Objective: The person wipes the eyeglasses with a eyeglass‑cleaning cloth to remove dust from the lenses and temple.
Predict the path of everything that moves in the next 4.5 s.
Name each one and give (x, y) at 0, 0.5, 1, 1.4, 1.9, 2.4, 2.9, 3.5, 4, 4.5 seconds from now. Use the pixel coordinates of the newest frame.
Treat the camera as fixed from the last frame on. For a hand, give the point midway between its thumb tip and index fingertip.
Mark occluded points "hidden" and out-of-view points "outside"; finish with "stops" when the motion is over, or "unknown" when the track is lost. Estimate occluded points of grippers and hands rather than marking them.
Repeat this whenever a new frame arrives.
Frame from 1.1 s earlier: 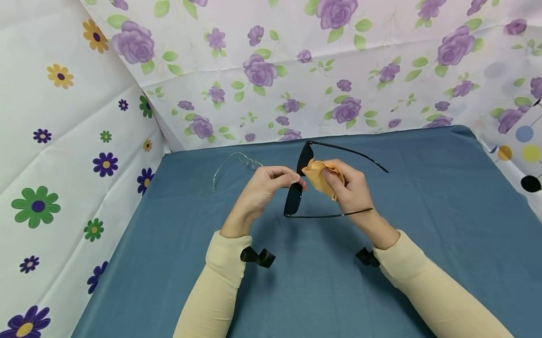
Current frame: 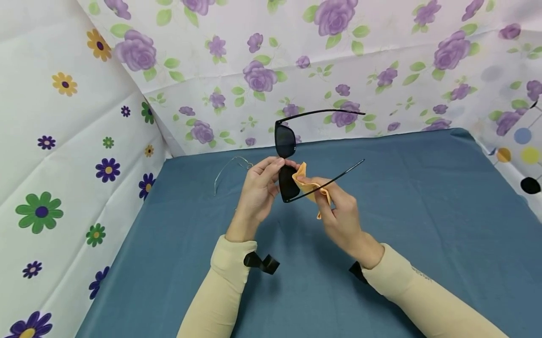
black sunglasses: (287, 161) (289, 162) (295, 166) (297, 168) (292, 167) (287, 162) (296, 163) (288, 164) (283, 161) (284, 161)
orange cleaning cloth: (311, 187) (311, 188) (309, 191) (311, 199) (314, 201) (329, 173) (300, 187) (302, 185) (305, 188) (306, 199)
left hand: (283, 163) (286, 163) (289, 168) (293, 170) (287, 168) (284, 164) (291, 166) (284, 164) (279, 162) (279, 161)
right hand: (306, 183) (307, 182) (305, 184) (305, 191) (304, 196) (324, 166) (294, 191) (298, 187) (298, 192) (299, 193)

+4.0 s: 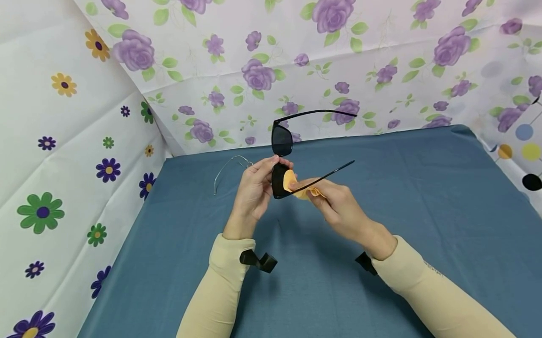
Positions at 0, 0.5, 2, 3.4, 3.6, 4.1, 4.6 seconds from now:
black sunglasses: (281, 160) (282, 160) (291, 165) (288, 163) (286, 163) (292, 166) (303, 177)
orange cleaning cloth: (303, 187) (304, 197) (342, 163) (313, 195) (319, 186) (350, 153) (327, 160)
left hand: (277, 160) (278, 160) (286, 165) (283, 165) (282, 165) (287, 167) (297, 177)
right hand: (297, 190) (297, 192) (340, 154) (305, 192) (315, 181) (351, 145) (326, 161)

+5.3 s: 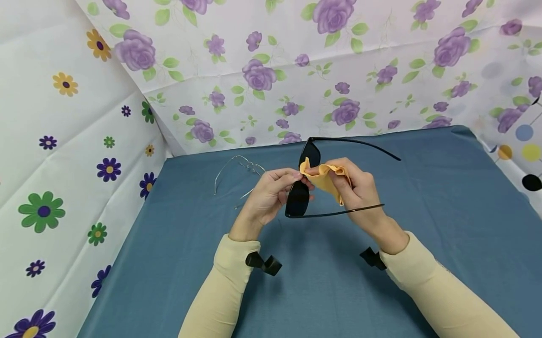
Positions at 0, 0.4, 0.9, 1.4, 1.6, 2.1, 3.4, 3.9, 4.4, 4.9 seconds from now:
black sunglasses: (303, 178) (304, 182) (307, 181) (302, 177) (300, 176) (301, 179) (295, 170) (290, 169) (281, 163) (277, 161)
orange cleaning cloth: (324, 178) (316, 175) (322, 162) (320, 170) (321, 176) (320, 178) (347, 161) (346, 163) (355, 163) (362, 161)
left hand: (299, 177) (301, 177) (303, 181) (298, 177) (297, 176) (298, 176) (291, 170) (288, 170) (279, 163) (277, 160)
right hand: (320, 170) (313, 173) (319, 163) (318, 171) (317, 173) (314, 173) (344, 151) (342, 153) (348, 155) (356, 154)

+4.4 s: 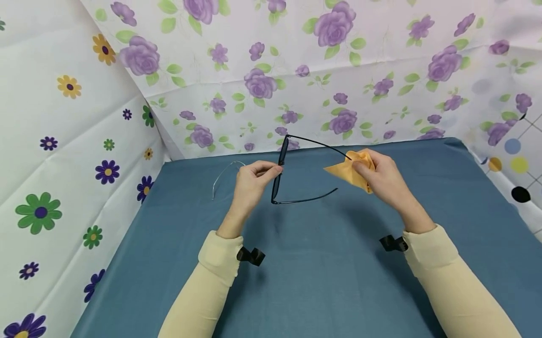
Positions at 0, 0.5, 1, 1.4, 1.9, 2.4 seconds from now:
orange cleaning cloth: (352, 170) (360, 169) (360, 169) (357, 170) (349, 178) (343, 189)
right hand: (346, 162) (353, 161) (354, 161) (352, 164) (345, 177) (336, 197)

